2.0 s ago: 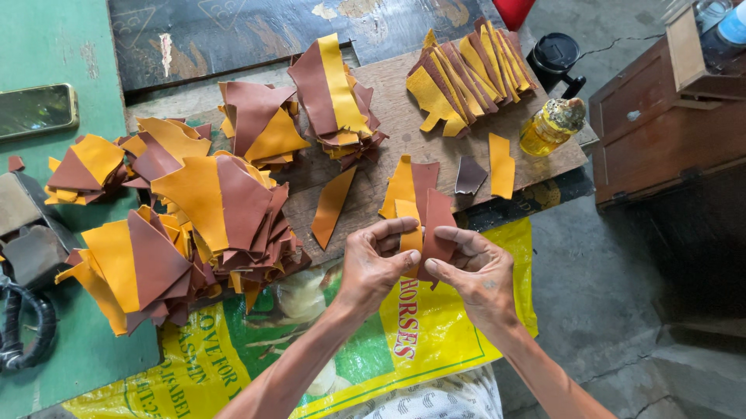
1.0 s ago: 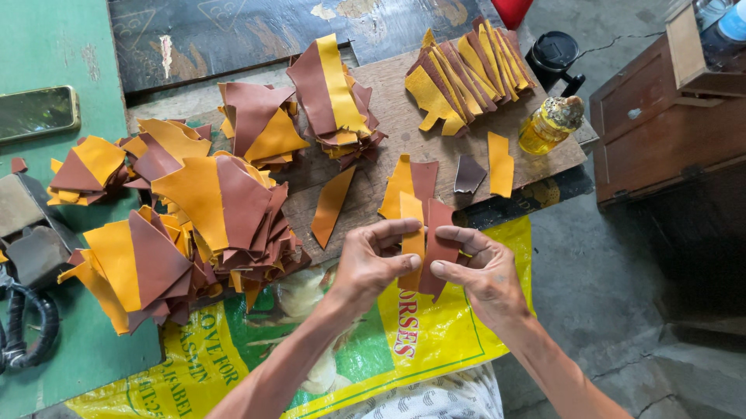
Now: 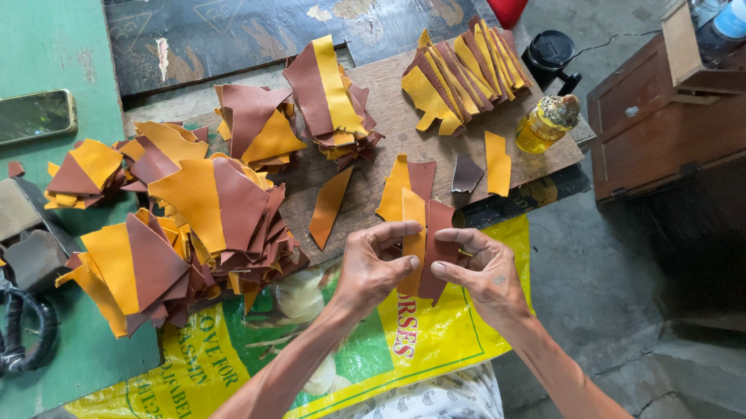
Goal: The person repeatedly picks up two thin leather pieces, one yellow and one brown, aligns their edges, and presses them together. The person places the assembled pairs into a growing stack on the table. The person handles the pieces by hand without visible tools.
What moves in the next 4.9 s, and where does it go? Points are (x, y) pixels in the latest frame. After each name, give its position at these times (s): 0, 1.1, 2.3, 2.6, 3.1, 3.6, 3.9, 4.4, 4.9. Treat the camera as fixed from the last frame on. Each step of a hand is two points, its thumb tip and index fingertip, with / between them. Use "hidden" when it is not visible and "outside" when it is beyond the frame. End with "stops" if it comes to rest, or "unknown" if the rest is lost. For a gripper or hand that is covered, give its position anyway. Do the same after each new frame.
narrow yellow leather piece: (413, 239) (407, 244) (411, 249) (411, 253) (408, 262) (409, 268) stops
jagged brown leather piece: (438, 248) (433, 254) (435, 261) (436, 265) (434, 271) (432, 274) stops
right hand: (435, 270)/(438, 236) (428, 266)/(436, 237) (433, 267)/(437, 235) (437, 263)/(439, 233) (435, 264)/(438, 236) (433, 257)/(436, 235) (437, 256)/(440, 232) (434, 254)/(438, 232) (431, 254)/(436, 232)

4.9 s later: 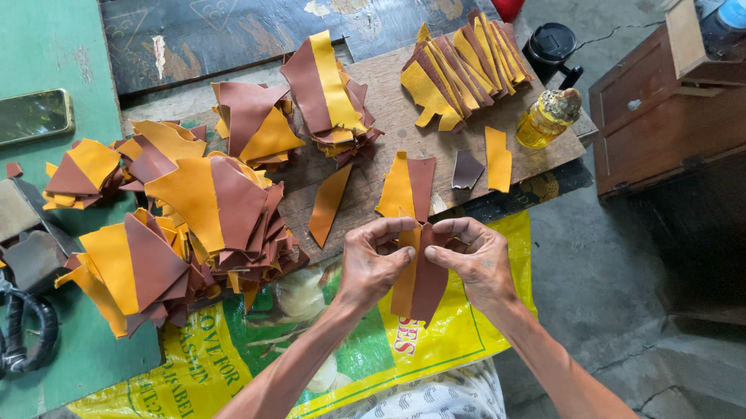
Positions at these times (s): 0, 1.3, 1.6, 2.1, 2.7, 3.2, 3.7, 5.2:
narrow yellow leather piece: (406, 271) (408, 276) (405, 276) (402, 274) (406, 269) (409, 269) (410, 266) (417, 256)
jagged brown leather piece: (430, 277) (432, 280) (428, 280) (424, 277) (432, 278) (433, 274) (432, 274) (443, 263)
left hand: (413, 250)/(414, 222) (417, 241)/(406, 228) (415, 241)/(405, 227) (413, 239)/(403, 232) (414, 245)/(398, 222) (418, 244)/(404, 228) (417, 239)/(401, 222) (423, 237)/(418, 215)
right hand: (430, 251)/(435, 229) (431, 249)/(436, 232) (432, 250)/(428, 236) (429, 255)/(423, 239) (430, 249)/(433, 220) (433, 245)/(437, 217) (435, 245)/(445, 215) (437, 246)/(428, 234)

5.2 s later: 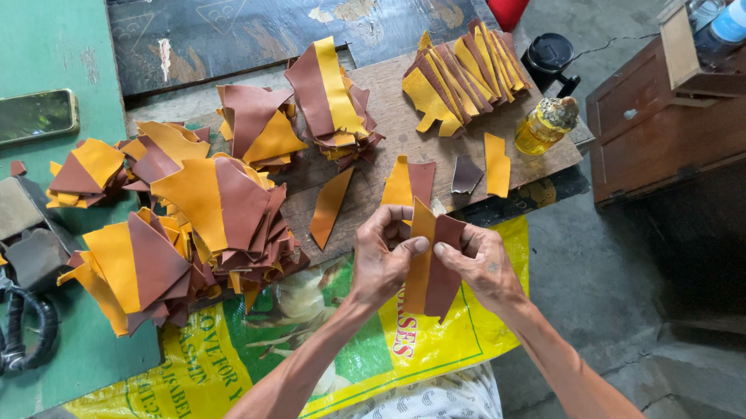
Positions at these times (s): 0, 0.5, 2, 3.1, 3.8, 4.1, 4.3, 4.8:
narrow yellow leather piece: (418, 258) (418, 242) (420, 211) (417, 200) (409, 210) (392, 210) (377, 212) (389, 204)
jagged brown leather piece: (444, 265) (443, 247) (446, 220) (446, 207) (439, 211) (423, 209) (406, 210) (418, 203)
left hand: (425, 240)/(420, 217) (419, 230)/(416, 212) (417, 242)/(419, 225) (418, 258)/(428, 234) (415, 235)/(416, 212) (401, 232)/(401, 212) (389, 230)/(390, 209) (394, 249)/(402, 218)
right hand: (439, 249)/(429, 237) (444, 245)/(432, 241) (432, 251)/(431, 226) (440, 242)/(441, 230) (432, 260)/(426, 255) (417, 259)/(412, 259) (420, 252)/(415, 250) (417, 251)/(407, 246)

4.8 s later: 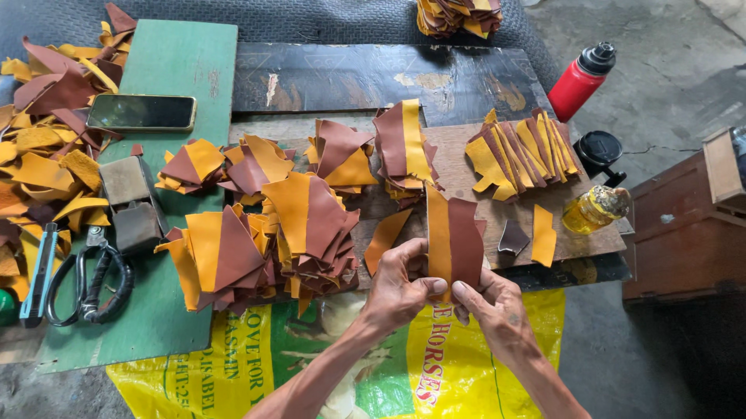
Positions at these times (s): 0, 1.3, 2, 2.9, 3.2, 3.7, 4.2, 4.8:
narrow yellow leather piece: (438, 242) (460, 244) (462, 241) (467, 242) (456, 234) (471, 225) (396, 139) (396, 137)
jagged brown leather piece: (465, 246) (487, 254) (488, 249) (492, 251) (485, 241) (502, 233) (418, 144) (422, 135)
left hand: (438, 282)/(450, 255) (453, 285)/(459, 266) (454, 279)/(462, 261) (455, 282)/(461, 266) (458, 265)/(456, 251) (469, 236)/(465, 227) (389, 146)/(378, 142) (460, 97)/(468, 100)
right hand: (457, 289)/(447, 283) (463, 292)/(455, 282) (466, 283)/(461, 286) (464, 288)/(460, 286) (475, 284)/(463, 284) (478, 277)/(469, 273) (506, 279)/(500, 261) (538, 223)/(538, 206)

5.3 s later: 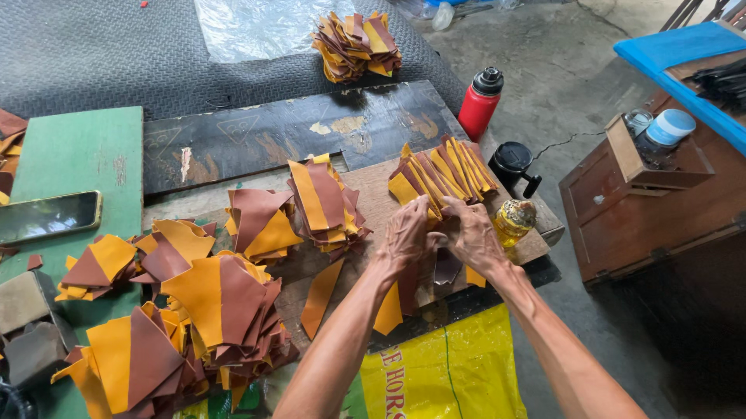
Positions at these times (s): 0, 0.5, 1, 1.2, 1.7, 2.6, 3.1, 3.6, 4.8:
wide yellow leather piece with tab: (407, 193) (406, 192) (405, 192) (404, 190) (406, 190) (387, 255) (387, 292) (366, 302) (382, 302)
long brown leather piece: hidden hidden hidden hidden hidden (423, 255) (427, 292) (461, 278) (423, 293)
left hand: (444, 239)/(423, 209) (421, 214)/(421, 211) (419, 211)/(420, 208) (417, 206)/(421, 200) (414, 208)/(418, 204) (384, 209)/(390, 198) (395, 283)/(368, 234) (374, 279)/(355, 285) (397, 308)/(392, 260)
right hand: (436, 231)/(446, 194) (452, 225)/(447, 202) (460, 227)/(437, 209) (455, 227)/(441, 218) (452, 244)/(435, 215) (468, 214)/(445, 209) (432, 287)/(427, 268) (484, 286)/(499, 244) (423, 321)/(425, 284)

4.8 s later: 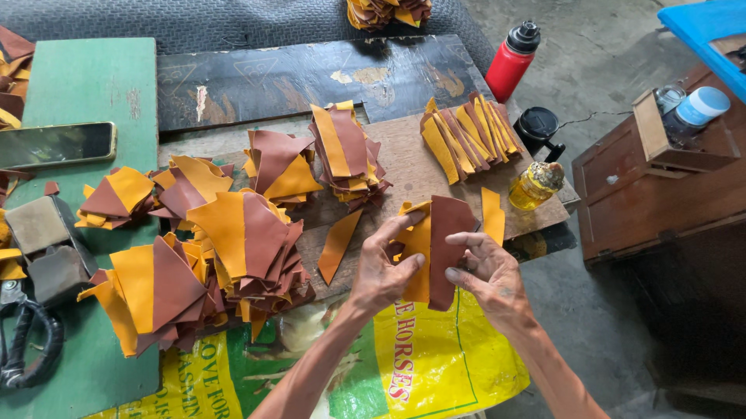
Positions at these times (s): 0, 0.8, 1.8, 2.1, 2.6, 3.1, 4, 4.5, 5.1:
wide yellow leather piece with tab: (415, 250) (343, 222) (381, 224) (358, 232) (347, 237) (366, 214) (402, 268) (381, 312) (363, 322)
long brown leather piece: (449, 250) (456, 219) (437, 198) (428, 208) (426, 202) (422, 206) (393, 207) (393, 203) (387, 209)
left hand: (423, 261)/(422, 214) (361, 236)/(343, 200) (383, 212)/(371, 182) (372, 244)/(380, 214) (358, 269)/(346, 232) (370, 205)/(363, 181) (407, 292)/(419, 260) (383, 339)/(403, 306) (369, 355)/(387, 322)
right hand: (446, 277)/(451, 242) (453, 240)/(454, 208) (437, 215)/(436, 191) (431, 223)/(428, 199) (426, 218)/(423, 196) (425, 220)/(423, 199) (410, 213)/(405, 193) (403, 222)/(401, 209) (401, 235)/(395, 212)

